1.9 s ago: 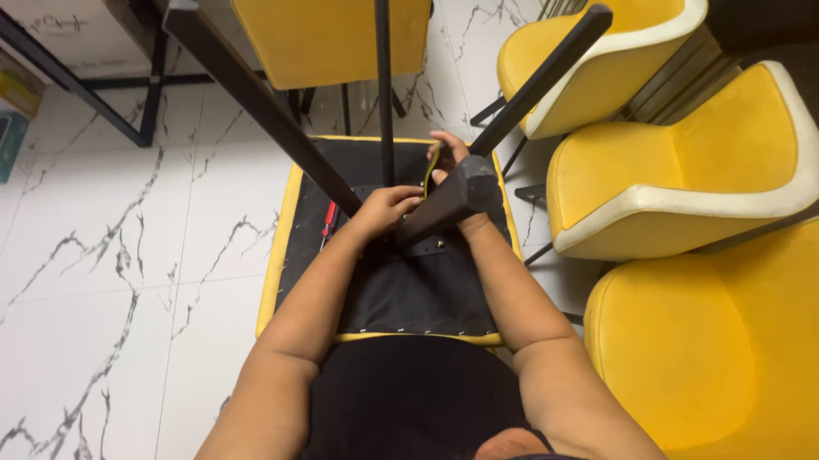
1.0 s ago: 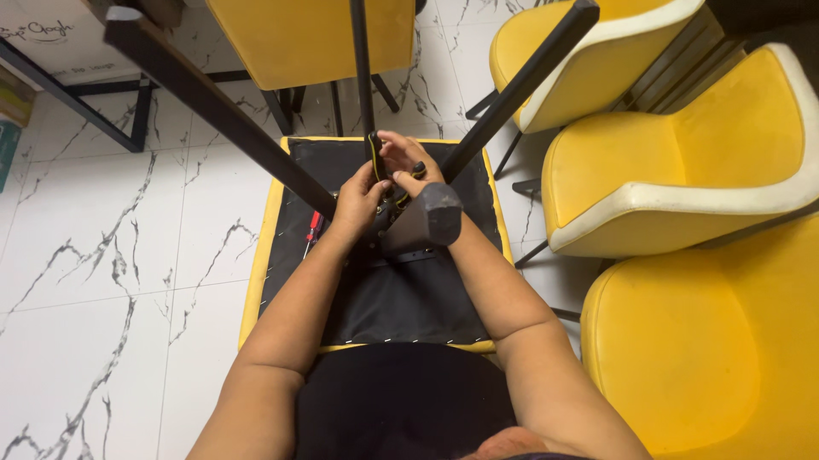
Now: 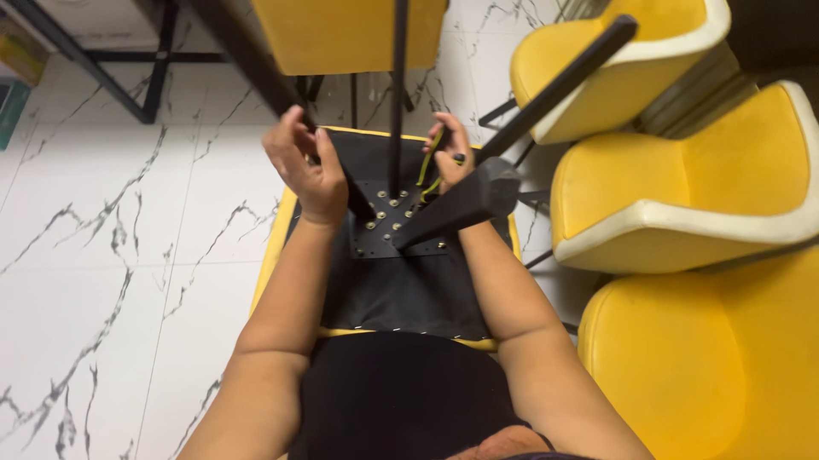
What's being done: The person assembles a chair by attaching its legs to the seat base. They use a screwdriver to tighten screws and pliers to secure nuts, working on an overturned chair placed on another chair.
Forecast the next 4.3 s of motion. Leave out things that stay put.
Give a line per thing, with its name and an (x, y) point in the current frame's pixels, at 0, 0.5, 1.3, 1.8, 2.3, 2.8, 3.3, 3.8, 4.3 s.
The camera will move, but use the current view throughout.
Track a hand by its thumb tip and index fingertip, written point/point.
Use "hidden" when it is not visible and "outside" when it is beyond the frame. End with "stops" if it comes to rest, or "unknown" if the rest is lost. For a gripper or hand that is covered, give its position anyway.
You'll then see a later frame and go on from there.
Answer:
yellow and black pliers: (434, 175) (399, 185) (407, 188) (419, 186) (403, 183) (428, 193) (413, 184) (396, 186) (413, 185)
yellow chair with black legs: (394, 226) (385, 235) (364, 234) (387, 232) stops
left hand: (327, 134)/(304, 112) (304, 107)/(297, 116) (305, 107)/(296, 124) (355, 174)/(341, 151) (355, 187)/(352, 183) (351, 156)/(358, 150) (319, 167)/(351, 173) (361, 185)/(358, 193) (364, 188)/(360, 192)
right hand: (439, 158)/(437, 115) (406, 165)/(387, 123) (419, 169)/(406, 128) (429, 170)/(420, 128) (409, 157)/(388, 122) (446, 179)/(443, 134) (427, 167)/(415, 125) (397, 169)/(379, 134) (420, 176)/(410, 139)

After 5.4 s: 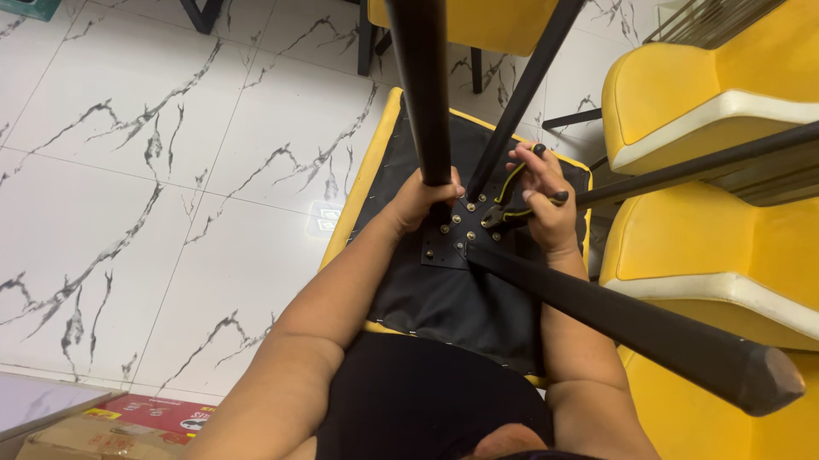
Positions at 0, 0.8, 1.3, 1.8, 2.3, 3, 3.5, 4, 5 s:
yellow and black pliers: (514, 199) (532, 193) (537, 186) (535, 188) (530, 191) (530, 191) (534, 192) (530, 186) (528, 187)
right hand: (530, 197)/(518, 151) (551, 174)/(573, 123) (556, 164)/(564, 127) (542, 168)/(577, 120) (544, 170)/(591, 130) (543, 178)/(551, 148) (553, 172)/(555, 151) (537, 170)/(537, 151) (546, 185)/(535, 130)

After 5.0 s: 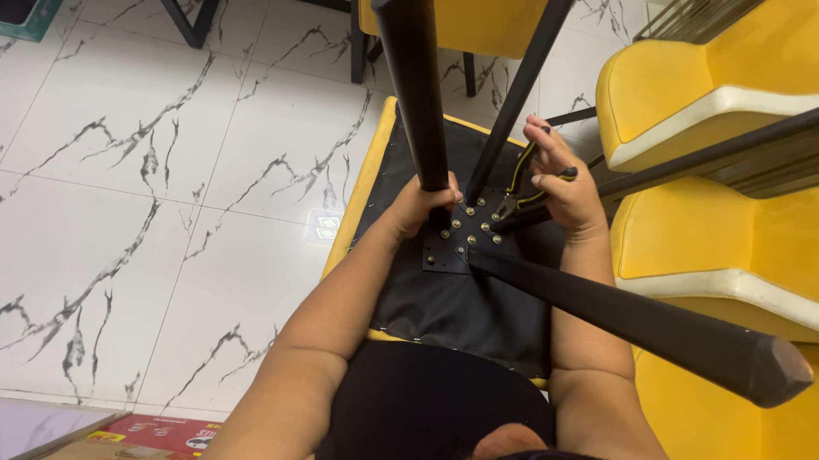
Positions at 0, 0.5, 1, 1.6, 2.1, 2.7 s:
yellow and black pliers: (525, 187) (522, 190) (516, 196) (524, 203) (529, 190) (529, 191)
left hand: (460, 196)/(452, 200) (460, 196)/(452, 199) (459, 199)/(453, 203) (458, 202)/(449, 206) (457, 200)/(450, 203) (427, 189)/(394, 168)
right hand: (542, 183)/(529, 130) (534, 183)/(524, 133) (531, 177)/(524, 144) (543, 183)/(561, 142) (533, 162)/(572, 122) (544, 156)/(563, 135)

